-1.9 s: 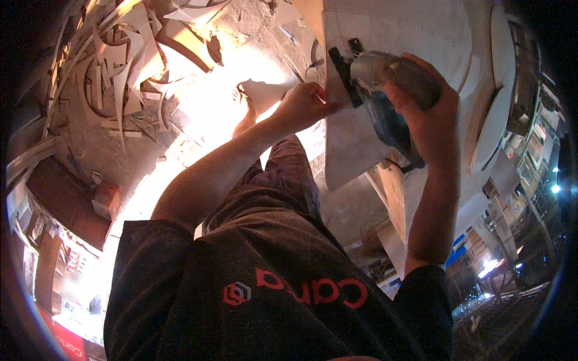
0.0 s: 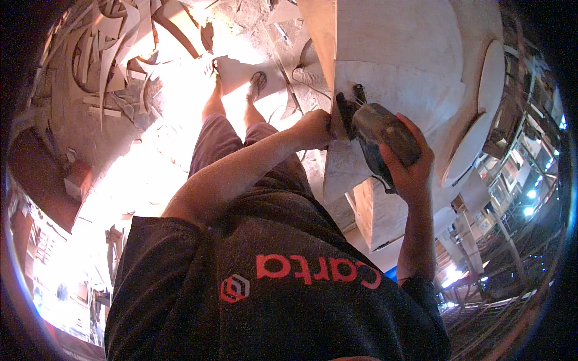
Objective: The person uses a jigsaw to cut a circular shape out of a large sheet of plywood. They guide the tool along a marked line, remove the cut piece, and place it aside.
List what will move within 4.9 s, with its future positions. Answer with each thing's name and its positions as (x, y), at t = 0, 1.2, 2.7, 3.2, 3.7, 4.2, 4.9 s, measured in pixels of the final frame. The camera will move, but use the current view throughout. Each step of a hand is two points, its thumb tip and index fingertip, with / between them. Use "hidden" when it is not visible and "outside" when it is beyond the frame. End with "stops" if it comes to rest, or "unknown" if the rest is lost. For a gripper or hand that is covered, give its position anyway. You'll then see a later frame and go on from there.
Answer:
right hand: (383, 145)/(396, 117) (383, 134)/(397, 107) (385, 121)/(401, 99) (386, 115)/(403, 94) (387, 112)/(403, 90) (389, 106)/(404, 86) (392, 97)/(405, 80)

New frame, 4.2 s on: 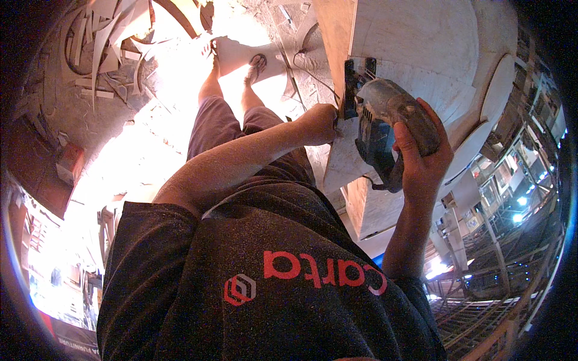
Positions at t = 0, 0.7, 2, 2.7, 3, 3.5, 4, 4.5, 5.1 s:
curved plywood offcut: hidden hidden hidden hidden hidden hidden (346, 139) (367, 161) (192, 12)
left hand: (340, 136)/(333, 130) (339, 135)/(333, 130) (339, 131)/(332, 130) (337, 135)/(333, 132) (334, 136)/(333, 133) (340, 135)/(337, 136) (332, 126)/(330, 120) (336, 163)/(341, 154) (136, 83)/(137, 61)
right hand: (399, 123)/(417, 102) (404, 115)/(418, 96) (409, 106)/(422, 89) (408, 101)/(422, 86) (410, 97)/(423, 83) (414, 129)/(429, 107) (418, 269)/(423, 255) (399, 244)/(396, 237) (424, 232)/(422, 220)

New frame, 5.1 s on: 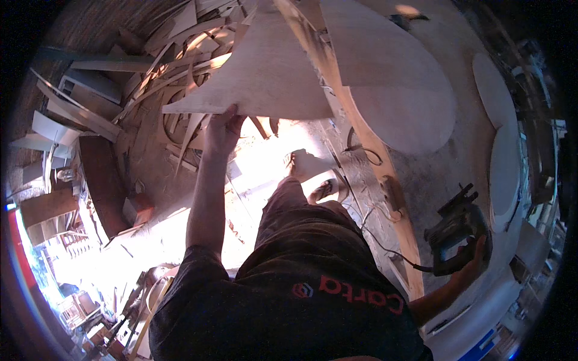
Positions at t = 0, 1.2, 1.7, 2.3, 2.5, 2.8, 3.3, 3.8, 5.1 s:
left hand: (235, 105)/(238, 96) (344, 84)/(343, 90) (362, 146)/(362, 153) (351, 95)/(345, 103) (352, 98)/(349, 106) (353, 98)/(349, 105) (353, 95)/(353, 102) (355, 96)/(356, 101) (356, 97)/(352, 105)
right hand: (486, 239)/(482, 238) (491, 249)/(491, 246) (487, 225)/(492, 213) (412, 187)/(419, 164) (402, 179)/(412, 160) (401, 172)/(410, 156) (401, 169)/(410, 154) (404, 170)/(411, 153) (403, 166)/(412, 152)

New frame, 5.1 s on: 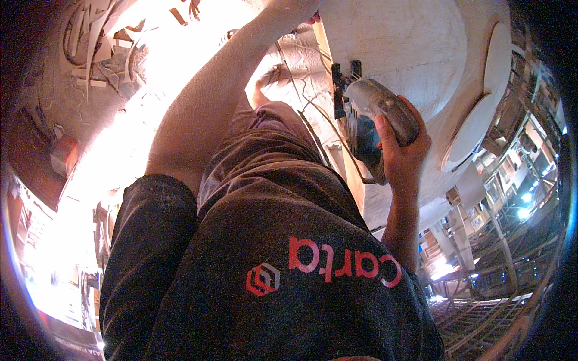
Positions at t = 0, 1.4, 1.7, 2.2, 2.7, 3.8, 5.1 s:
left hand: outside outside outside outside/(312, 3) outside/(308, 7) (298, 17)/(293, 20) outside/(276, 5)
right hand: (379, 116)/(395, 98) (381, 108)/(396, 89) (382, 105)/(398, 87) (384, 99)/(399, 83) (385, 96)/(400, 81) (377, 115)/(392, 90) (379, 111)/(394, 88)

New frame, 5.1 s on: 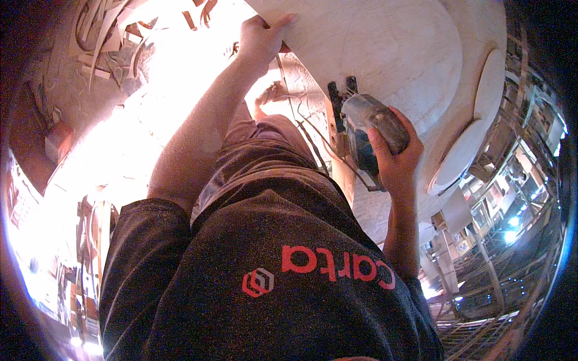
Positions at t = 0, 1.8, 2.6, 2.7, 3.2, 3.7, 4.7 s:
left hand: (293, 17)/(287, 22) (294, 24)/(290, 31) (295, 24)/(290, 30) (295, 24)/(289, 30) (293, 27)/(289, 33) (294, 31)/(288, 36) outside
right hand: (372, 130)/(387, 109) (375, 119)/(391, 103) (377, 107)/(392, 93) (377, 106)/(392, 92) (377, 103)/(394, 88) (378, 98)/(395, 85) (363, 98)/(378, 83)

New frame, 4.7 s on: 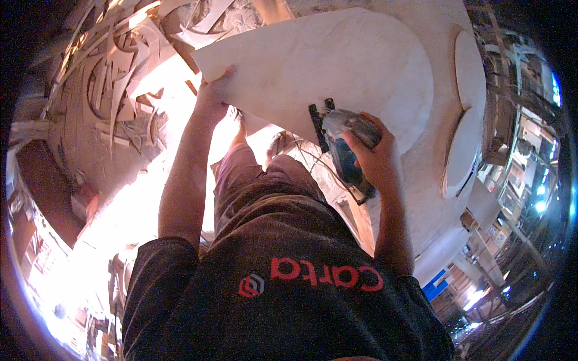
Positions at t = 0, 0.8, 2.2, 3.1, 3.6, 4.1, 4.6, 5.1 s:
left hand: (232, 68)/(232, 66) (269, 62)/(241, 50) (285, 73)/(257, 68) (285, 74)/(260, 70) stops
right hand: (347, 133)/(359, 116) (359, 154)/(369, 135) (362, 154)/(373, 133) (361, 151)/(373, 132) (360, 149)/(372, 130) (360, 143)/(372, 127) (361, 139)/(372, 123) (361, 136)/(371, 120)

